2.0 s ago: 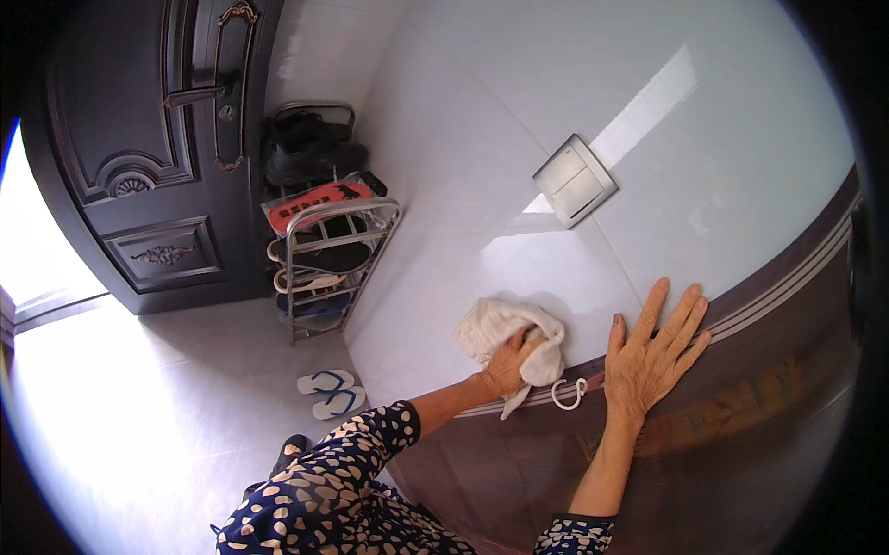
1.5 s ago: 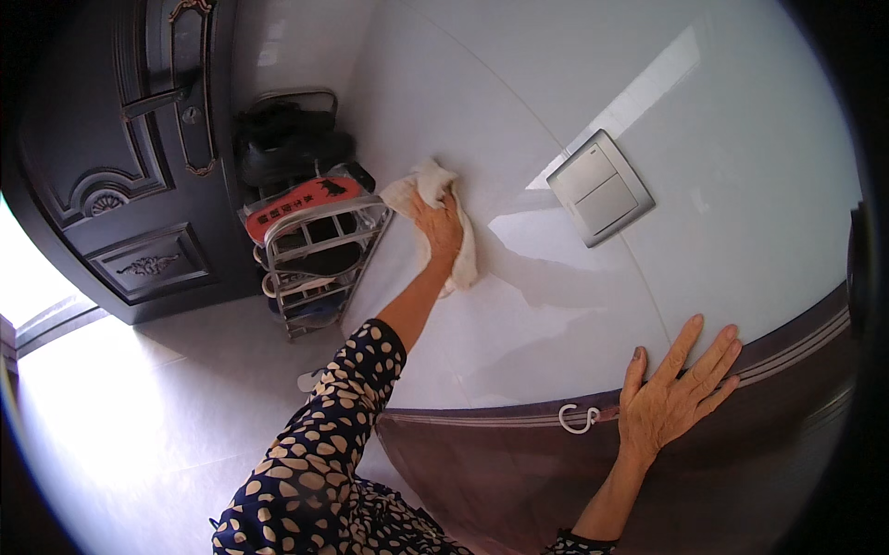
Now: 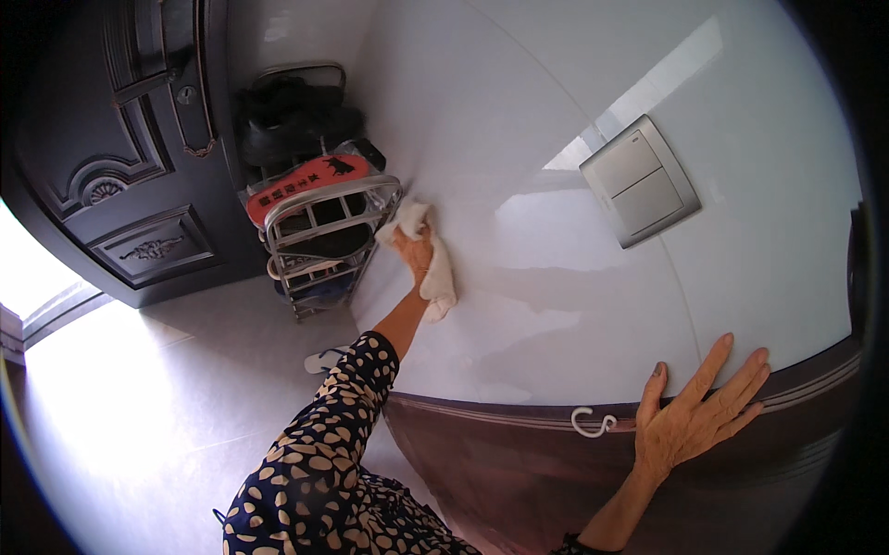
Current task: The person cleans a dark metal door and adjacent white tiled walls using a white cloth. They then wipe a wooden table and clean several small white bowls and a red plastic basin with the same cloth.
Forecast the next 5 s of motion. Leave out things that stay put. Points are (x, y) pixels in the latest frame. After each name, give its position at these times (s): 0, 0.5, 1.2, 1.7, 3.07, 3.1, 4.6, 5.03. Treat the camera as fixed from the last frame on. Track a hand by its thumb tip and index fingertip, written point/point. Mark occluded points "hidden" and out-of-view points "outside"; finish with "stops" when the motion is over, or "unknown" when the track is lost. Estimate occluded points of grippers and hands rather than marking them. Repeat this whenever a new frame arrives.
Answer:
white cloth: (420, 253) (472, 284) (481, 289) (439, 331) (418, 266) (421, 266) (515, 249) (638, 312)
left hand: (427, 226)/(409, 215) (488, 268)/(458, 253) (500, 288)/(482, 259) (427, 298)/(409, 286) (416, 240)/(405, 239) (423, 240)/(410, 236) (529, 252)/(538, 220) (645, 339)/(682, 314)
right hand: (673, 361)/(729, 332) (666, 355)/(725, 327) (665, 357)/(718, 326) (663, 352)/(720, 321) (669, 364)/(706, 334) (668, 365)/(705, 336) (653, 364)/(686, 328) (648, 426)/(703, 404)

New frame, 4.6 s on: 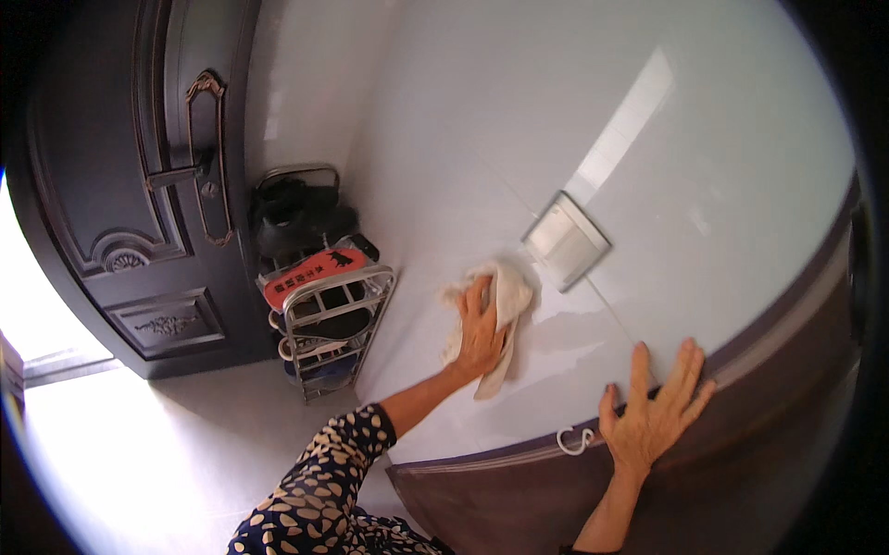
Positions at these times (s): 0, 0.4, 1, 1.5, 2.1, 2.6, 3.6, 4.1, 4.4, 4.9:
white cloth: (495, 316) (601, 347) (583, 368) (636, 238) (644, 180) (661, 284) (486, 144) (480, 233) (483, 182) (439, 124)
left hand: (507, 317)/(511, 290) (616, 370)/(641, 340) (598, 395)/(632, 366) (681, 239)/(674, 169) (680, 194)/(696, 135) (673, 314)/(725, 275) (523, 131)/(496, 97) (509, 247)/(510, 213) (516, 188)/(501, 141) (458, 90)/(441, 74)
right hand: (624, 388)/(643, 349) (623, 437)/(667, 404) (664, 464)/(686, 406) (653, 468)/(673, 416) (638, 448)/(656, 412) (628, 444)/(650, 412) (619, 422)/(635, 403) (610, 394)/(622, 382) (603, 366)/(631, 345) (601, 370)/(642, 349)

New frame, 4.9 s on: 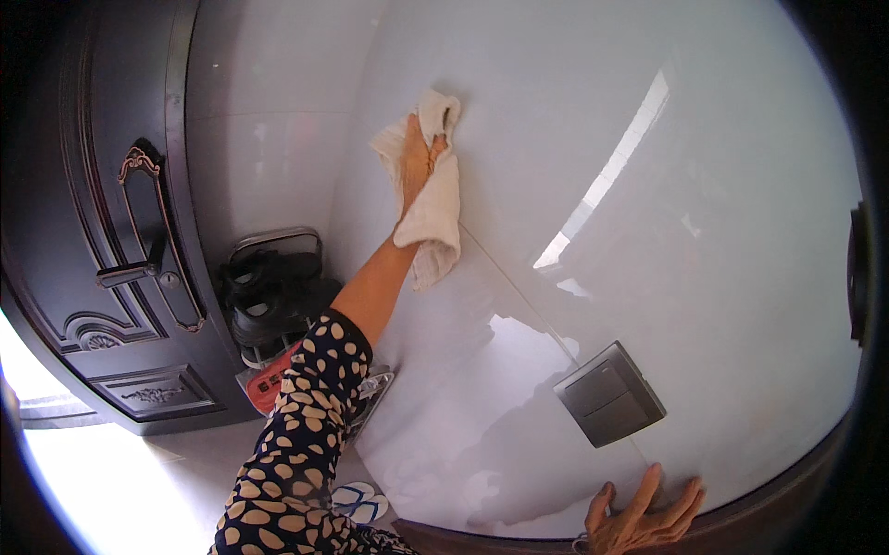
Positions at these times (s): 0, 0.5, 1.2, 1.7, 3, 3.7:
white cloth: (431, 187) (488, 248) (447, 316) (390, 172) (406, 256) (368, 264)
left hand: (455, 144)/(430, 115) (529, 264)/(520, 223) (469, 313)/(465, 294) (421, 162)/(399, 141) (431, 251)/(405, 228) (366, 243)/(351, 249)
right hand: (612, 482)/(652, 464) (604, 460)/(636, 435) (601, 448)/(625, 426) (596, 454)/(636, 433) (587, 429)/(619, 416) (597, 436)/(634, 421)

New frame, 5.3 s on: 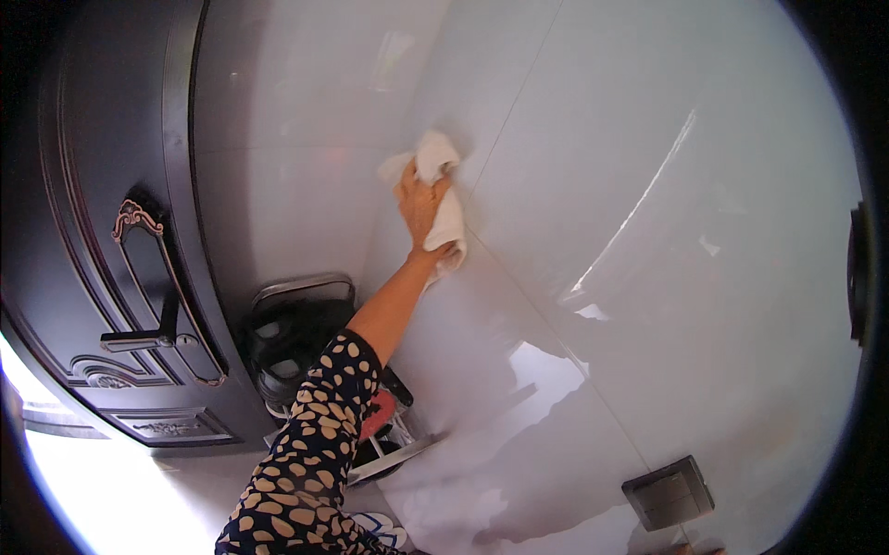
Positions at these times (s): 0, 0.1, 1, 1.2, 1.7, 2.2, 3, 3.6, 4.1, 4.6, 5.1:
white cloth: (433, 197) (429, 206) (514, 139) (597, 186) (502, 338) (568, 275) (475, 339) (601, 277) (493, 338) (443, 451) outside
left hand: (452, 175)/(437, 160) (433, 190)/(421, 181) (543, 120)/(532, 84) (611, 199)/(627, 129) (524, 355)/(538, 329) (421, 295)/(421, 256) (447, 308)/(405, 236) (449, 313)/(409, 238) (444, 308)/(407, 242) (433, 297)/(405, 237) (531, 489)/(544, 479)
right hand: outside/(695, 540) outside/(696, 542) (636, 528)/(670, 499) (586, 494)/(606, 461) (482, 404)/(536, 375) (558, 291)/(558, 277) (455, 347)/(458, 335) (543, 288)/(557, 268) (473, 345)/(474, 339) (431, 451)/(433, 442) outside

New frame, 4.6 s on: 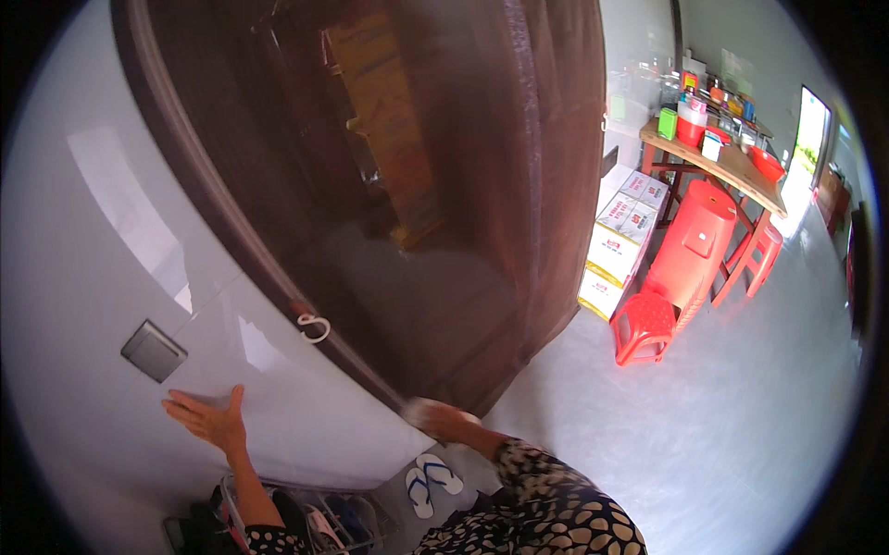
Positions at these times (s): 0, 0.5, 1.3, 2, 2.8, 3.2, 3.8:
white cloth: (428, 415) (660, 488) (641, 409) (670, 167) (612, 89) (623, 102) (614, 66)
left hand: (234, 387)/(171, 391) (448, 336)/(437, 320) (586, 227)/(589, 220) (618, 107)/(618, 93) (600, 94)/(595, 79) (601, 94)/(596, 81) (599, 101)/(594, 84)
right hand: (425, 428)/(416, 423) (664, 470)/(671, 469) (642, 395)/(648, 394) (676, 174)/(675, 162) (614, 96)/(615, 81) (626, 105)/(629, 90) (613, 64)/(614, 55)

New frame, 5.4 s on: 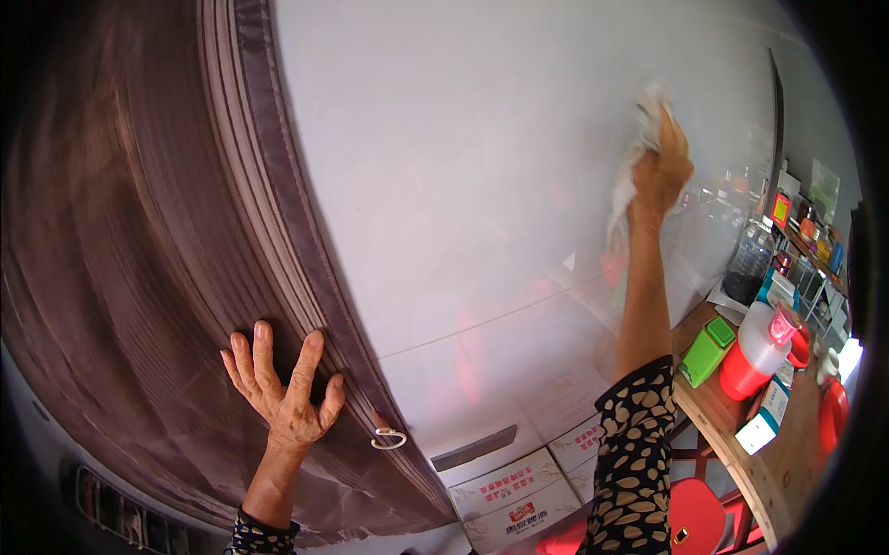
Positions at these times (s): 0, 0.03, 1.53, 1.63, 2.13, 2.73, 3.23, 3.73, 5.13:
white cloth: (642, 155) (648, 169) (638, 312) (622, 314) (507, 336) (607, 369) (591, 368) (570, 292) (500, 406)
left hand: (337, 373)/(309, 333) (338, 372)/(311, 332) (356, 399)/(339, 363) (359, 397)/(342, 361) (350, 396)/(333, 359) (353, 402)/(329, 363) (355, 398)/(334, 360) (360, 414)/(344, 379) (389, 422)/(384, 391)
right hand: (649, 140)/(655, 105) (654, 155)/(663, 123) (633, 317)/(655, 296) (618, 327)/(642, 303) (494, 362)/(504, 342) (601, 372)/(624, 358) (584, 375)/(610, 356) (562, 320)/(572, 302) (475, 425)/(504, 403)

